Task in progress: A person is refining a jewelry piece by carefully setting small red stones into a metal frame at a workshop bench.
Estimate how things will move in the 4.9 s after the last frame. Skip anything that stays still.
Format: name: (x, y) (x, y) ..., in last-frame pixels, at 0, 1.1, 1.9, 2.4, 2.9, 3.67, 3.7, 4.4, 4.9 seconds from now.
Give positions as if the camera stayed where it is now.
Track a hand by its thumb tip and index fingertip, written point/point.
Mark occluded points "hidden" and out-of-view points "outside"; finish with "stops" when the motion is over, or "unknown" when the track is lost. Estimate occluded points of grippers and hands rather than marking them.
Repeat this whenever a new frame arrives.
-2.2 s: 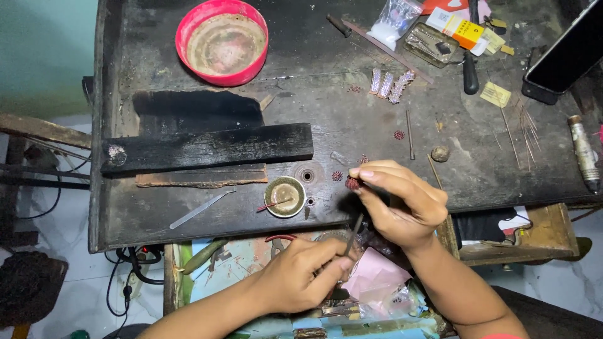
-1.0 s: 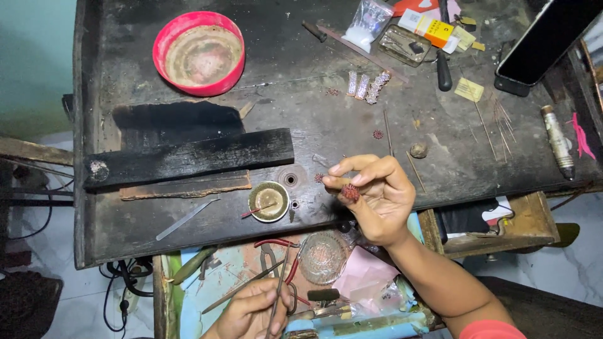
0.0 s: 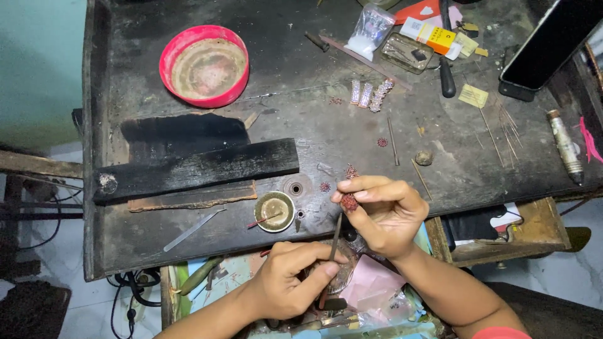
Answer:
red stone cluster jewelry piece: (349, 202) (331, 209) (348, 196) (345, 207) (329, 217) (327, 217) (327, 218) stops
needle file with reddish handle: (333, 256) (326, 256) (353, 301) (341, 299) (328, 271) (322, 269) stops
left hand: (335, 264)/(343, 257) (328, 262)/(340, 255) (349, 318)/(329, 311) (348, 297)/(346, 307) (331, 277)/(339, 276) (325, 274)/(333, 272) (324, 273)/(334, 272) (320, 279)/(339, 272) (318, 280)/(340, 268)
right hand: (348, 205)/(363, 201) (334, 208)/(340, 207) (347, 198)/(362, 192) (344, 208)/(357, 202) (331, 218)/(341, 212) (329, 218)/(336, 214) (329, 219)/(336, 215) (328, 223)/(335, 221) (328, 220)/(336, 221)

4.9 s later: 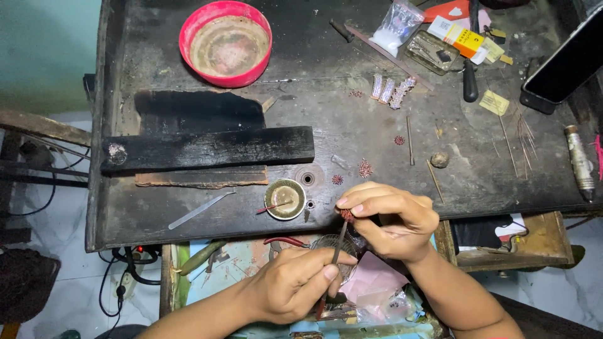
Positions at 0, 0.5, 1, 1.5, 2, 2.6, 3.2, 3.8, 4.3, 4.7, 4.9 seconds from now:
red stone cluster jewelry piece: (346, 214) (354, 195) (342, 190) (307, 207) (295, 195) (292, 197) (295, 200) (297, 201) (306, 214) stops
needle file with reddish handle: (334, 263) (354, 312) (326, 311) stops
left hand: (332, 272)/(354, 261) (336, 324)/(329, 312) (318, 236)/(322, 227) (305, 215)/(302, 203) (297, 205)/(294, 189) (293, 205)/(290, 189) (296, 206)/(293, 192) (299, 209)/(296, 192) (306, 220)/(305, 207) stops
right hand: (347, 211)/(356, 213) (353, 196)/(382, 188) (341, 194)/(348, 190) (359, 172)/(359, 177) (380, 173)/(378, 171) (378, 173)/(373, 171) (383, 170)/(382, 165) (335, 194)/(330, 191) (325, 212)/(319, 212) (323, 216)/(327, 211) (323, 217)/(329, 212)

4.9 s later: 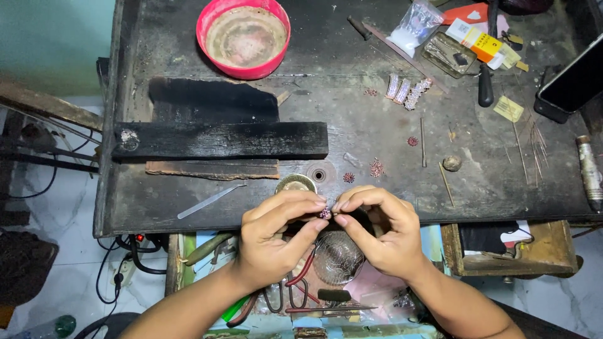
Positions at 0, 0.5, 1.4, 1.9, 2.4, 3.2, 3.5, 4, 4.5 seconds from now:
red stone cluster jewelry piece: (325, 214) (323, 213) (335, 179) (330, 192) (331, 195) (334, 196) (335, 193) (334, 189) (338, 194)
left hand: (323, 220)/(321, 206) (322, 220)/(318, 204) (334, 190)/(332, 173) (330, 201)/(328, 183) (332, 204)/(329, 187) (332, 206)/(331, 188) (332, 204)/(333, 186) (332, 196)/(332, 180) (338, 200)/(334, 187)
right hand: (339, 217)/(346, 212) (340, 216)/(342, 212) (364, 190)/(367, 187) (364, 199)/(367, 188) (365, 203)/(373, 185) (359, 200)/(356, 200) (355, 198)/(351, 198) (352, 193)/(353, 191) (354, 199)/(368, 192)

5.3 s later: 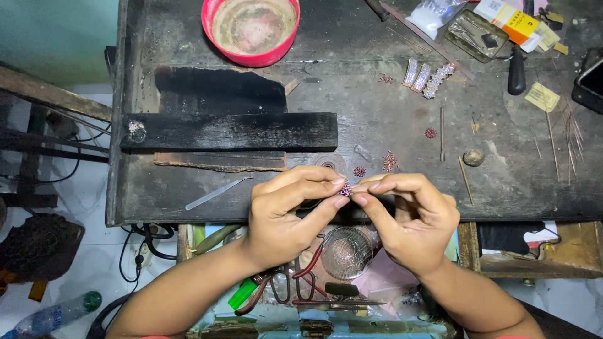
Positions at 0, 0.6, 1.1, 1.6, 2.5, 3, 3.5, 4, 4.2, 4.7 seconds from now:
red stone cluster jewelry piece: (345, 189) (344, 190) (344, 187) (346, 188) (347, 185) (346, 184) (347, 184) (345, 185) (345, 185) (335, 175)
left hand: (342, 194)/(344, 189) (342, 195)/(345, 193) (340, 195)/(338, 190) (343, 194)/(341, 190) (342, 192)/(345, 184) (342, 191)/(345, 185) (342, 191)/(343, 185) (343, 192)/(343, 186) (343, 193)/(341, 189) (332, 183)/(333, 178)
right hand: (357, 194)/(374, 193) (353, 195)/(371, 192) (353, 198)/(371, 194) (355, 197)/(372, 195) (356, 193)/(370, 185) (355, 194)/(369, 184) (355, 194)/(370, 186) (354, 195)/(369, 188) (352, 197)/(367, 189) (384, 179)/(400, 167)

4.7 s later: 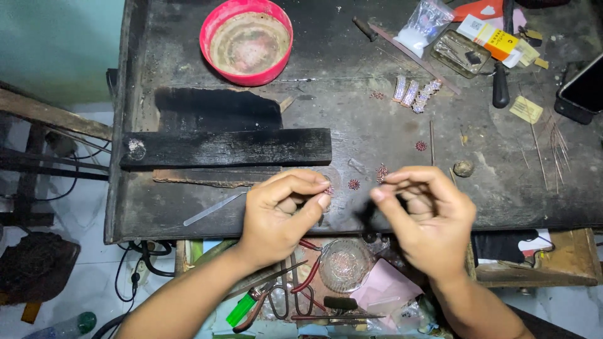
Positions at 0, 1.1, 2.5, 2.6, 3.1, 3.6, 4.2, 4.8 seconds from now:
red stone cluster jewelry piece: (328, 190) (314, 175) (328, 199) (328, 200) (326, 193) (330, 200) stops
left hand: (325, 198)/(326, 193) (310, 180)/(310, 173) (322, 210)/(321, 205) (322, 209)/(321, 205) (318, 198)/(319, 191) (325, 210)/(324, 204) (330, 213)/(328, 210) (330, 210)/(327, 208)
right hand: (376, 193)/(390, 181) (348, 204)/(351, 203) (357, 207)/(358, 213) (356, 209)/(358, 215) (351, 205)/(351, 211) (342, 213)/(350, 215) (341, 215)/(348, 217) (340, 215)/(344, 217)

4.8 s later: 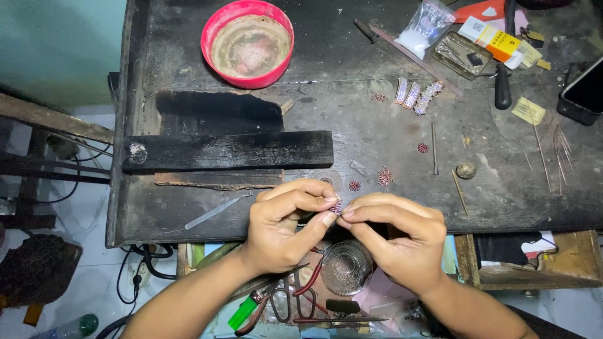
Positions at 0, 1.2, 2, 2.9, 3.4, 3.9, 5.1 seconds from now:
red stone cluster jewelry piece: (335, 206) (335, 209) (336, 210) (321, 185) (323, 185) (323, 184) (330, 198)
left hand: (333, 214)/(329, 211) (330, 215)/(333, 199) (331, 215)/(332, 207) (312, 192)/(316, 180) (313, 191)/(317, 179) (315, 190)/(319, 175) (321, 201)/(329, 191)
right hand: (343, 218)/(347, 220) (350, 219)/(351, 212) (347, 214)/(350, 212) (367, 198)/(364, 195) (361, 216)/(351, 205) (367, 213)/(361, 207) (338, 203)/(339, 195)

